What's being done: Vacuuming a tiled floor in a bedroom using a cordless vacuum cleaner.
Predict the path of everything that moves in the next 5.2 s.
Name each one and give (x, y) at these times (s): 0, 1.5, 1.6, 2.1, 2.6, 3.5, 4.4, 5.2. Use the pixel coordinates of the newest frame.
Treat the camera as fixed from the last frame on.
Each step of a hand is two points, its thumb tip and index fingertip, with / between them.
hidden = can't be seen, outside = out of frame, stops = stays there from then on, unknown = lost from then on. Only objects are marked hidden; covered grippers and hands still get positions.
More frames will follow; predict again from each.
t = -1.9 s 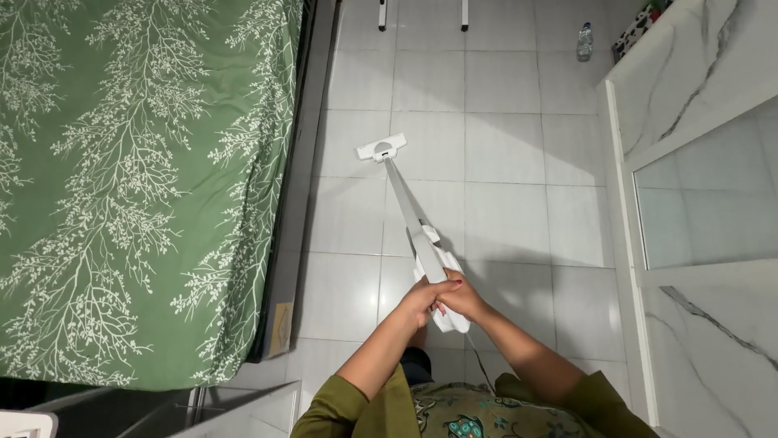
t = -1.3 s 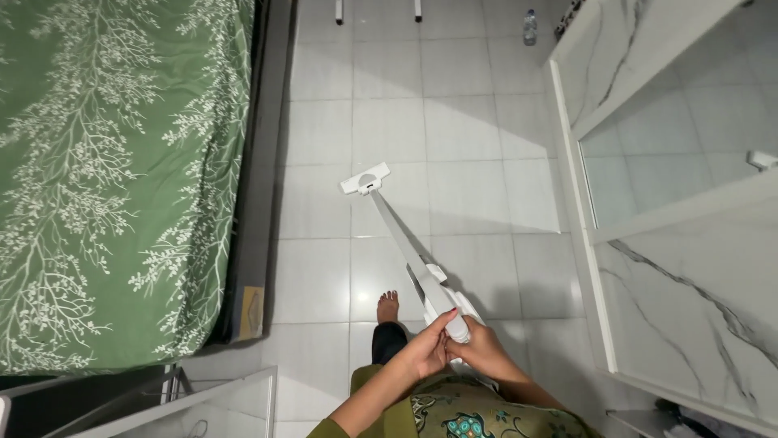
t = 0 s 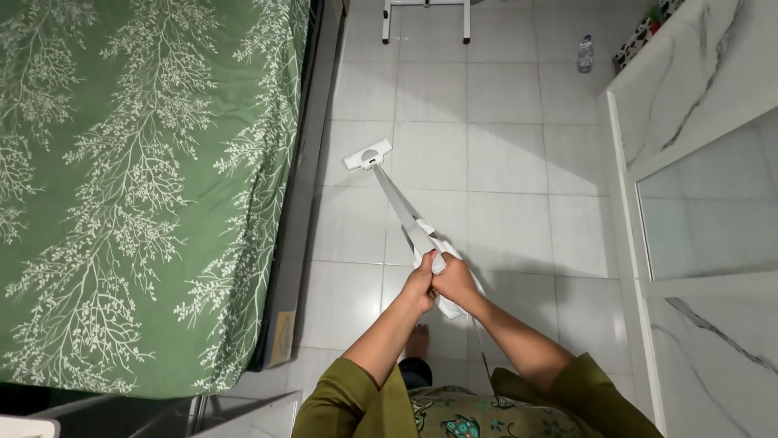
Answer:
white stick vacuum cleaner: (410, 224) (486, 351) (490, 357) (460, 315) (404, 245) (449, 317) (472, 344) (389, 250)
left hand: (439, 249)/(448, 263) (551, 427)/outside (556, 435)/outside (512, 377)/(513, 397) (432, 267)/(440, 277) (506, 369)/(506, 375) (536, 408)/(536, 424) (429, 281)/(431, 290)
right hand: (424, 273)/(437, 271) outside/(533, 436) outside (502, 408)/(502, 395) (442, 327)/(444, 316) (484, 404)/(491, 389) outside/(538, 435) (419, 309)/(428, 308)

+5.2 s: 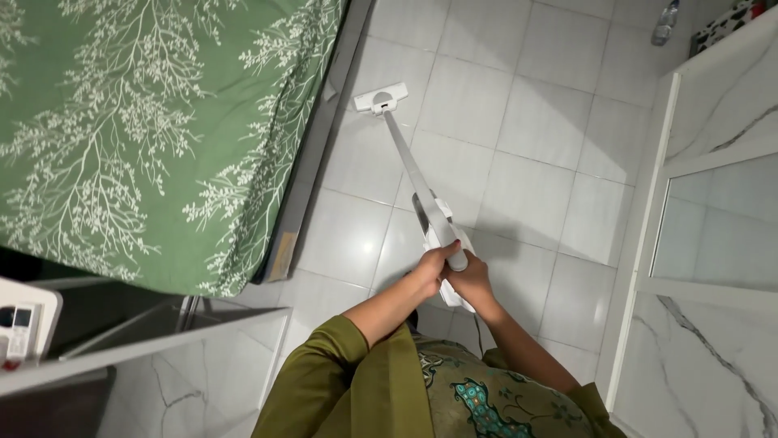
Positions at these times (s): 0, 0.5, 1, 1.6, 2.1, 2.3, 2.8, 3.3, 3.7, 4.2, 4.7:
white stick vacuum cleaner: (425, 198) (432, 231) (458, 339) (450, 358) (407, 262) (392, 225) (384, 191) (395, 239) (403, 315) (398, 358) (397, 301)
left hand: (467, 240)/(459, 248) (484, 276)/(469, 284) (504, 422)/(505, 423) (487, 437)/(490, 429) (433, 315)/(438, 317) (415, 264)/(420, 272) (404, 223)/(415, 235) (418, 281)/(428, 289) (433, 371)/(438, 370) (425, 435)/(421, 418) (419, 359)/(416, 374)
right hand: (442, 263)/(450, 264) (443, 300)/(451, 300) outside/(488, 428) outside (399, 325)/(407, 332) (379, 280)/(389, 288) (371, 237)/(381, 245) (384, 299)/(394, 303) (392, 391)/(401, 398) outside (396, 406)/(396, 378)

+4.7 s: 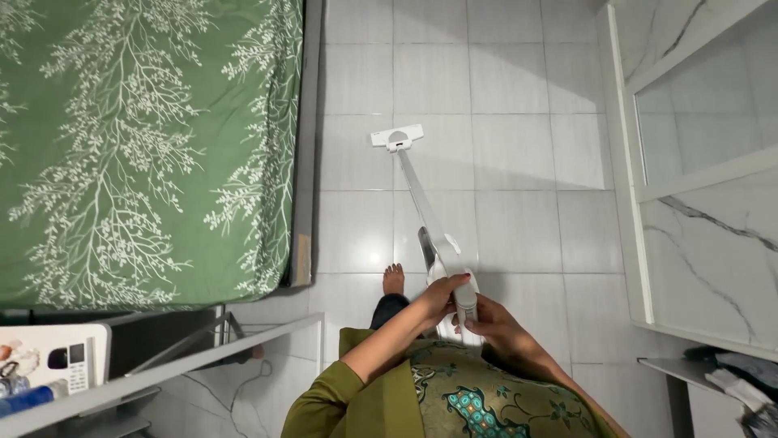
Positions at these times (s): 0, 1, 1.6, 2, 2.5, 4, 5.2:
white stick vacuum cleaner: (434, 231) (399, 96) (407, 79) (415, 119) (423, 176) (460, 63) (476, 97)
left hand: (470, 274)/(471, 292) (423, 108)/(429, 130) (430, 90)/(434, 113) (454, 132)/(454, 154) (459, 200)/(450, 218) (491, 78)/(482, 97) (502, 116)/(495, 139)
right hand: (462, 322)/(454, 302) (416, 136)/(413, 132) (421, 111)/(416, 109) (437, 167)/(440, 169) (444, 235)/(443, 240) (470, 108)/(468, 120) (481, 148)/(479, 163)

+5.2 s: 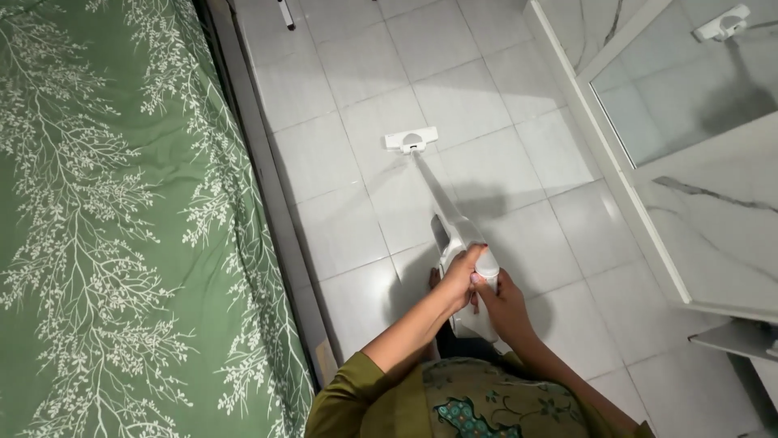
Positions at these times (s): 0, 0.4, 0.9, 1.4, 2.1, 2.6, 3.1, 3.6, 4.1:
white stick vacuum cleaner: (452, 221) (459, 281) (460, 270) (445, 154) (442, 136) (470, 206) (495, 307) (497, 309) (489, 204)
left hand: (489, 246)/(488, 262) (496, 315)/(494, 325) (494, 295)/(491, 306) (475, 183)/(473, 198) (464, 162)/(465, 179) (502, 231)/(503, 245) (531, 346)/(528, 363) (529, 349)/(527, 372) (516, 238)/(512, 250)
right hand: (477, 275)/(481, 286) (482, 337)/(485, 346) (482, 319)/(485, 328) (464, 212)/(468, 212) (454, 188)/(457, 188) (487, 260)/(494, 256) (517, 379)/(516, 372) (513, 382)/(511, 375) (495, 262)/(501, 263)

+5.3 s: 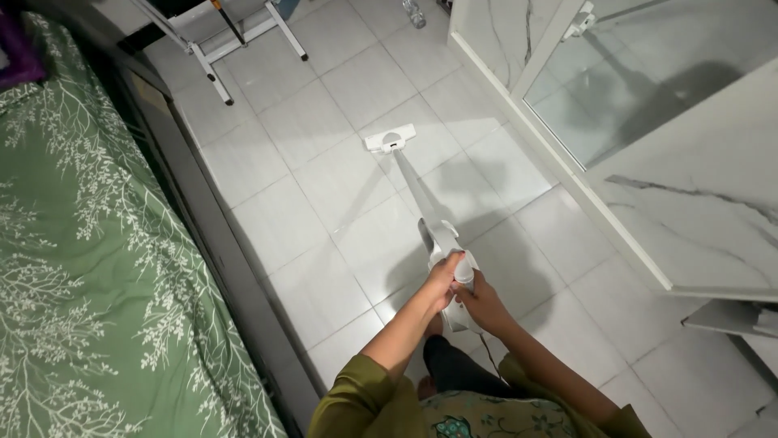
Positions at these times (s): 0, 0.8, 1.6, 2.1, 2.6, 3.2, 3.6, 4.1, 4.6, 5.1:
white stick vacuum cleaner: (433, 223) (470, 382) (488, 406) (467, 296) (453, 199) (460, 198) (479, 265) (515, 379) (536, 419) (531, 308)
left hand: (465, 254)/(463, 264) (510, 420)/(511, 424) outside (500, 333)/(497, 340) (484, 231)/(482, 243) (489, 225)/(487, 236) (511, 292)/(509, 302) (557, 432)/(548, 434) outside (572, 356)/(556, 361)
right hand: (450, 284)/(464, 274) outside outside (480, 357)/(488, 357) (466, 256)/(475, 258) (469, 251)/(482, 249) (489, 318)/(502, 315) outside outside (532, 375)/(540, 367)

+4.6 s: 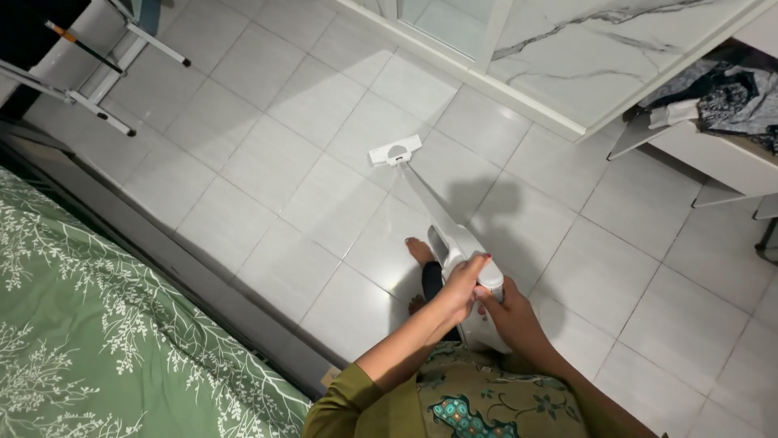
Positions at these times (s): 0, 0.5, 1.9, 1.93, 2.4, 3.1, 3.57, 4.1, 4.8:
white stick vacuum cleaner: (449, 234) (420, 154) (407, 98) (408, 102) (440, 199) (473, 225) (477, 171) (462, 140) (500, 228)
left hand: (491, 257)/(488, 273) (455, 168)/(453, 185) (435, 117)/(440, 134) (438, 121)/(443, 138) (481, 216)/(479, 234) (521, 253)/(524, 269) (515, 186)/(521, 197) (485, 151)/(494, 161) (534, 246)/(544, 255)
right hand: (477, 287)/(484, 284) (439, 206)/(452, 204) (429, 139)/(436, 138) (431, 143)/(439, 142) (474, 245)/(477, 242) (518, 285)/(516, 278) (517, 220)/(510, 212) (493, 180)/(486, 172) (544, 282)/(534, 264)

